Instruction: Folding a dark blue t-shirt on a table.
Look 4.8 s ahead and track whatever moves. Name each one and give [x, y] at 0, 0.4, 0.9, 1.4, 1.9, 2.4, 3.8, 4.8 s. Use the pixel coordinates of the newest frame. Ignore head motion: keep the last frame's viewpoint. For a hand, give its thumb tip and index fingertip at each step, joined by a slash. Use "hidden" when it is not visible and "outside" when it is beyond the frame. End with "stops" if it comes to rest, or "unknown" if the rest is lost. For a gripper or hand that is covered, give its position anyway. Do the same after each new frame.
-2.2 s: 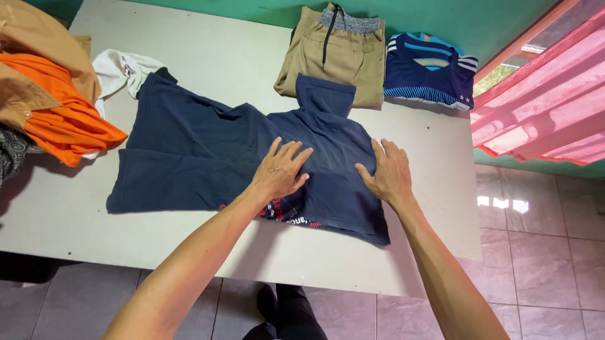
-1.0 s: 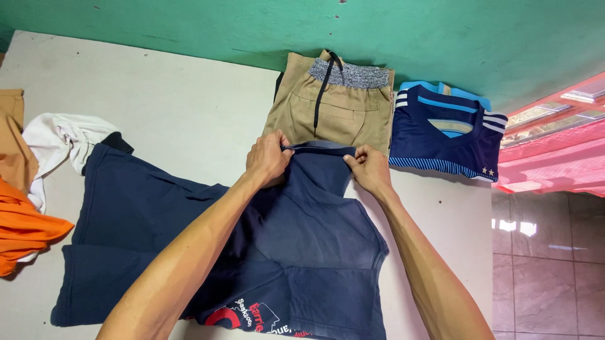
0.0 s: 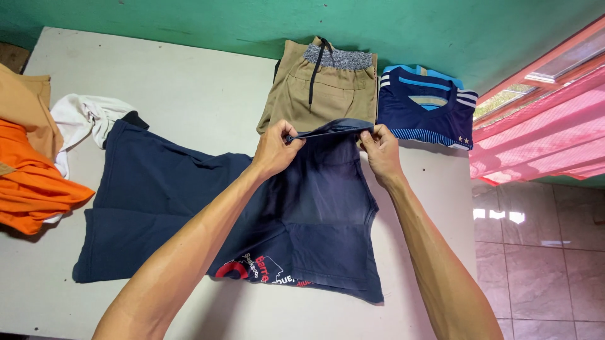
dark blue printed t-shirt: [241, 217] [236, 222] [232, 230] [237, 223] [234, 213] [234, 215] [235, 205] [229, 214]
left hand: [303, 140]/[293, 139] [306, 187]/[298, 184] [303, 268]/[297, 263] [309, 219]/[305, 214] [307, 196]/[308, 188] [307, 213]/[302, 206] [308, 172]/[302, 171] [313, 211]/[306, 179]
right hand: [362, 130]/[363, 134] [378, 177]/[380, 182] [364, 262]/[374, 269] [377, 212]/[377, 214] [359, 199]/[366, 209] [355, 200]/[361, 211] [364, 168]/[370, 180] [340, 206]/[361, 179]

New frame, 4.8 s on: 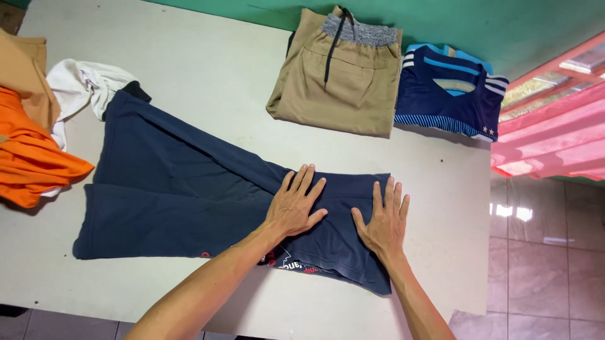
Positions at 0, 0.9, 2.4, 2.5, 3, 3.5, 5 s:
dark blue printed t-shirt: [236, 208] [230, 199] [235, 219] [233, 224] [233, 223] stops
left hand: [325, 212]/[321, 178] [134, 103]/[134, 99] [120, 124]/[118, 120] [114, 141]/[111, 134] [111, 189]/[104, 183] [118, 197]/[107, 190] [197, 203]/[201, 203]
right hand: [353, 210]/[378, 183] [175, 116]/[183, 113] [187, 141]/[197, 140] [179, 155]/[186, 151] [173, 190]/[177, 182] [183, 197]/[188, 190] [278, 215]/[270, 208]

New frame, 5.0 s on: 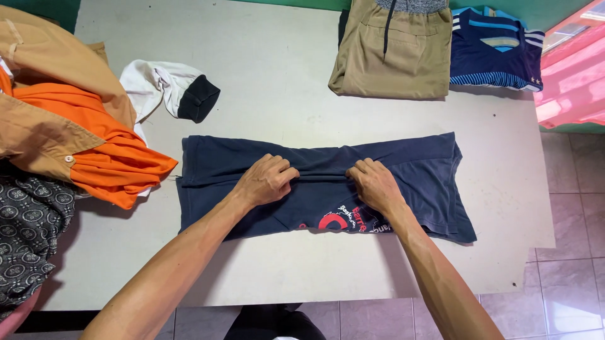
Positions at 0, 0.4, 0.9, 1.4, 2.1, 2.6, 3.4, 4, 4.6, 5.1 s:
dark blue printed t-shirt: [323, 189] [321, 191] [333, 194] [333, 196] [328, 200] [321, 204] [324, 201] [318, 195] [312, 196] [312, 196]
left hand: [287, 179]/[292, 177] [290, 165]/[285, 145] [232, 176]/[212, 145] [228, 176]/[210, 147] [306, 202]/[310, 166] [371, 234]/[389, 205] [385, 234]/[388, 216] [383, 159]/[375, 158] [384, 168]/[382, 151] [390, 180]/[376, 148]
right hand: [358, 179]/[350, 174] [316, 177]/[315, 160] [247, 188]/[242, 154] [236, 185]/[226, 153] [359, 213]/[363, 183] [425, 246]/[440, 218] [440, 217]/[440, 218] [437, 155]/[438, 156] [415, 164]/[421, 152] [404, 181]/[416, 150]

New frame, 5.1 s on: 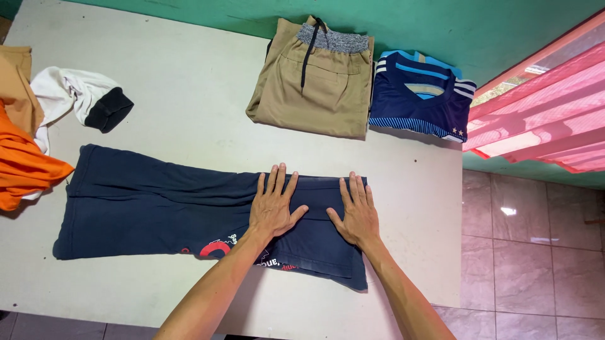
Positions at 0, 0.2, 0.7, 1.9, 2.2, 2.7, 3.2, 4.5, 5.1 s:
dark blue printed t-shirt: [217, 215] [214, 214] [223, 226] [190, 210] [191, 207] [195, 214] [200, 249] [257, 257] [271, 250]
left hand: [307, 208]/[296, 173] [303, 208]/[292, 173] [213, 216]/[189, 190] [56, 229]/[34, 235] [66, 224]/[59, 231] [60, 229]/[58, 231] [61, 276]/[54, 268] [300, 292]/[298, 281] [314, 289]/[304, 282]
right hand: [327, 211]/[343, 179] [325, 210]/[341, 178] [242, 192]/[237, 161] [85, 160]/[71, 145] [85, 151]/[75, 144] [77, 149]/[71, 147] [97, 151]/[86, 152] [301, 212]/[295, 184] [336, 208]/[329, 179]

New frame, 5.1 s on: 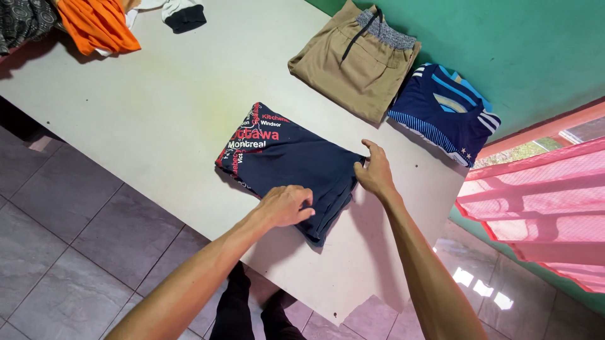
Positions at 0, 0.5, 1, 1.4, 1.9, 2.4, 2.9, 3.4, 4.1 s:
dark blue printed t-shirt: [291, 170] [290, 166] [276, 156] [273, 151] [262, 147] [266, 153] [280, 157] [287, 161] [287, 153]
left hand: [312, 214]/[306, 205] [284, 140]/[281, 138] [263, 133]/[264, 132] [217, 163]/[224, 153] [205, 161]/[208, 152] [242, 148]/[263, 138] [306, 166]/[324, 165] [345, 165]/[349, 166] [315, 169]/[339, 167]
right hand: [360, 166]/[365, 141] [317, 151]/[327, 135] [289, 164]/[302, 157] [240, 181]/[251, 172] [228, 180]/[238, 177] [267, 175]/[278, 174] [307, 200]/[317, 204] [317, 202]/[315, 215] [301, 171]/[330, 172]

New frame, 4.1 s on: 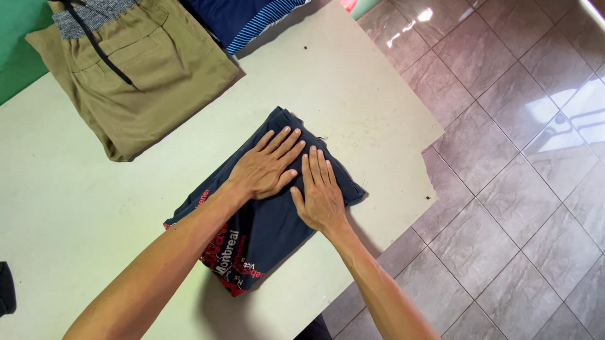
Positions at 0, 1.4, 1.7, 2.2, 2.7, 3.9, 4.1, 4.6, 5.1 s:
dark blue printed t-shirt: [265, 202] [260, 219] [259, 227] [268, 224] [301, 206] [294, 173] [296, 171] [294, 179] [296, 184]
left hand: [296, 173]/[301, 141] [176, 253]/[172, 233] [174, 260]/[181, 242] [189, 230]/[191, 224] [264, 179]/[257, 167] [298, 164]/[294, 128] [283, 160]/[277, 122] [254, 166]/[235, 143] [257, 194]/[245, 205]
right hand: [292, 190]/[305, 155] [205, 298]/[223, 280] [214, 289]/[220, 281] [236, 268]/[244, 264] [302, 216]/[299, 219] [278, 208]/[310, 151] [286, 209]/[313, 154] [285, 209]/[309, 159] [250, 170]/[225, 151]

